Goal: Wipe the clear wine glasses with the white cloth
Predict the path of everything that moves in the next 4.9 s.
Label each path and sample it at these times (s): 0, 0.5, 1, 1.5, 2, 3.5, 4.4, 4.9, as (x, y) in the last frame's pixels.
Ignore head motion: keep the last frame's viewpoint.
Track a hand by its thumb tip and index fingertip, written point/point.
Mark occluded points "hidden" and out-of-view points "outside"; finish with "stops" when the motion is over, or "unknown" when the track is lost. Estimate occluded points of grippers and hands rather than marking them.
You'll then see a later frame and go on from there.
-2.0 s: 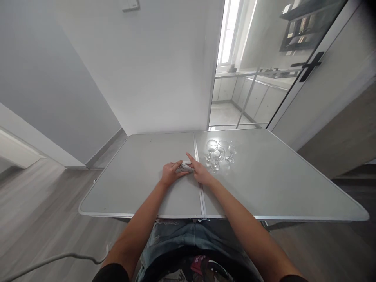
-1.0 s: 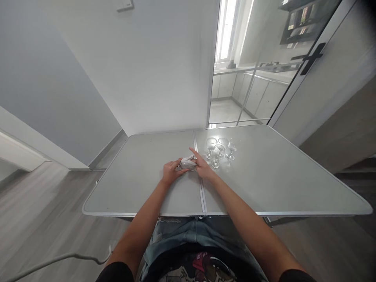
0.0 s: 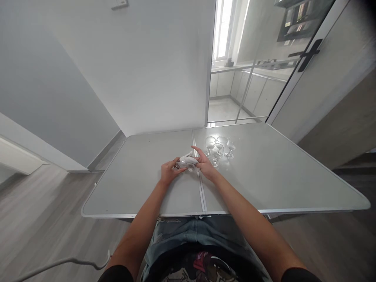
white cloth: (190, 160) (190, 160) (190, 161) (189, 163) (192, 155) (191, 151) (188, 151) (187, 160)
left hand: (186, 169)/(180, 159) (186, 168)/(179, 159) (186, 169)/(180, 159) (187, 170)/(180, 160) (180, 163)/(176, 155) (177, 161)/(177, 165) (177, 163)/(177, 168) (185, 169)/(182, 170)
right hand: (195, 166)/(192, 148) (194, 165)/(190, 149) (194, 166)/(189, 150) (194, 167)/(188, 152) (198, 162)/(197, 146) (187, 166)/(182, 164) (188, 167)/(182, 165) (196, 155)/(194, 157)

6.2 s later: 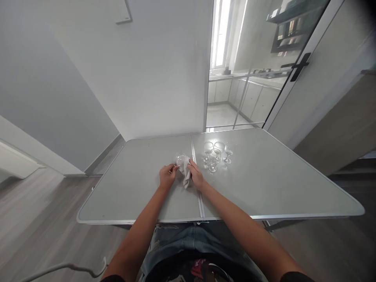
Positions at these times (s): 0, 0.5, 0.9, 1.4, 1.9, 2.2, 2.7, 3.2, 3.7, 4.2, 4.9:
white cloth: (186, 171) (184, 167) (191, 170) (189, 154) (189, 169) (191, 170) (183, 178) (185, 178) (185, 178) (185, 175) (184, 181)
clear wine glass: (180, 162) (181, 170) (186, 167) (183, 165) (185, 168) (185, 165) (180, 164) (177, 162) (173, 162) stops
left hand: (177, 167)/(177, 171) (183, 175)/(181, 178) (182, 171)/(180, 175) (180, 169)/(178, 175) (185, 176)/(183, 178) (182, 170)/(179, 175) (179, 168)/(180, 173) (174, 164)/(173, 166) (173, 166)/(172, 157) stops
right hand: (188, 165)/(186, 164) (187, 169)/(186, 171) (194, 160)/(192, 164) (185, 169)/(181, 164) (190, 164)/(192, 168) (192, 159)/(190, 163) (182, 168)/(184, 170) (182, 170)/(183, 168) (182, 171)/(184, 171) stops

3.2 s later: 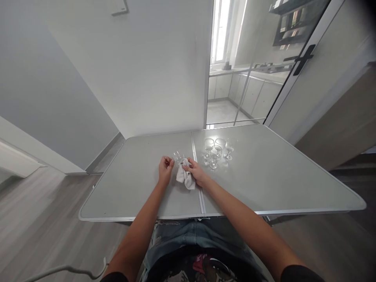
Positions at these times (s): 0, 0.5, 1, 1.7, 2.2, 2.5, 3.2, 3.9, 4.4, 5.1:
left hand: (174, 162)/(174, 163) (173, 163)/(172, 155) (172, 163)/(172, 155) (171, 164)/(172, 156) (170, 163)/(171, 155) (172, 164)/(173, 156) (172, 163)/(173, 156) (179, 166)/(173, 157) (180, 162)/(178, 161) (185, 168)/(187, 166)
right hand: (183, 167)/(184, 165) (183, 169)/(184, 169) (182, 170)/(184, 169) (182, 169)/(184, 169) (182, 170)/(182, 170) (184, 168)/(185, 167) (181, 170)/(183, 171) (187, 161)/(187, 157) (185, 164)/(183, 162) (183, 168)/(183, 162)

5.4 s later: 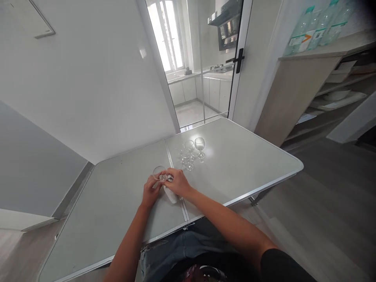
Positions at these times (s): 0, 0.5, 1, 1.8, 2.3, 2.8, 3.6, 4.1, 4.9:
white cloth: (170, 192) (208, 174) (206, 173) (178, 197) (177, 196) (177, 195) (177, 195) (181, 196) (206, 180)
clear wine glass: (160, 174) (201, 154) (199, 153) (198, 159) stops
left hand: (162, 182)/(163, 176) (162, 181)/(162, 188) (162, 181)/(162, 189) (165, 187)/(166, 192) (163, 188)/(166, 190) (163, 187)/(165, 190) (164, 187)/(166, 190) (168, 182)/(167, 186) (187, 168)/(188, 170)
right hand: (162, 182)/(162, 179) (201, 161)/(203, 159) (198, 160)/(201, 159) (169, 191)/(168, 191) (167, 190)/(167, 189) (167, 190)/(167, 189) (167, 190)/(166, 190) (170, 184)/(174, 185) (201, 164)/(203, 164)

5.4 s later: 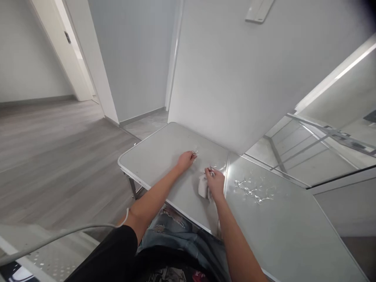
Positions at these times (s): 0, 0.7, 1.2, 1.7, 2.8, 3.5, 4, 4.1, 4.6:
white cloth: (203, 186) (192, 175) (215, 198) (241, 202) (203, 183) (209, 196) (255, 208) (254, 205) (228, 205)
clear wine glass: (213, 163) (197, 158) stops
clear wine glass: (196, 150) (190, 148) (188, 151) stops
clear wine glass: (239, 184) (239, 184) (239, 184) (247, 179) (178, 151) (179, 152) (179, 155) stops
clear wine glass: (250, 189) (250, 189) (250, 189) (259, 186) (212, 161) (206, 168) stops
clear wine glass: (263, 194) (263, 194) (263, 194) (263, 194) (263, 194) (263, 194) (271, 191) (270, 190) (242, 184)
left hand: (195, 156)/(195, 158) (187, 154)/(187, 155) (188, 159)/(182, 155) (247, 187)/(242, 180) (180, 158)/(180, 160) (179, 159)/(178, 160) (192, 183)/(188, 188) (193, 185)/(189, 190) (192, 191)/(188, 195)
right hand: (208, 169)/(206, 171) (193, 162)/(193, 163) (221, 182)/(219, 182) (251, 188)/(253, 190) (205, 166)/(204, 168) (210, 179)/(214, 174) (261, 193)/(266, 194) (260, 191)/(264, 191) (238, 185)/(233, 187)

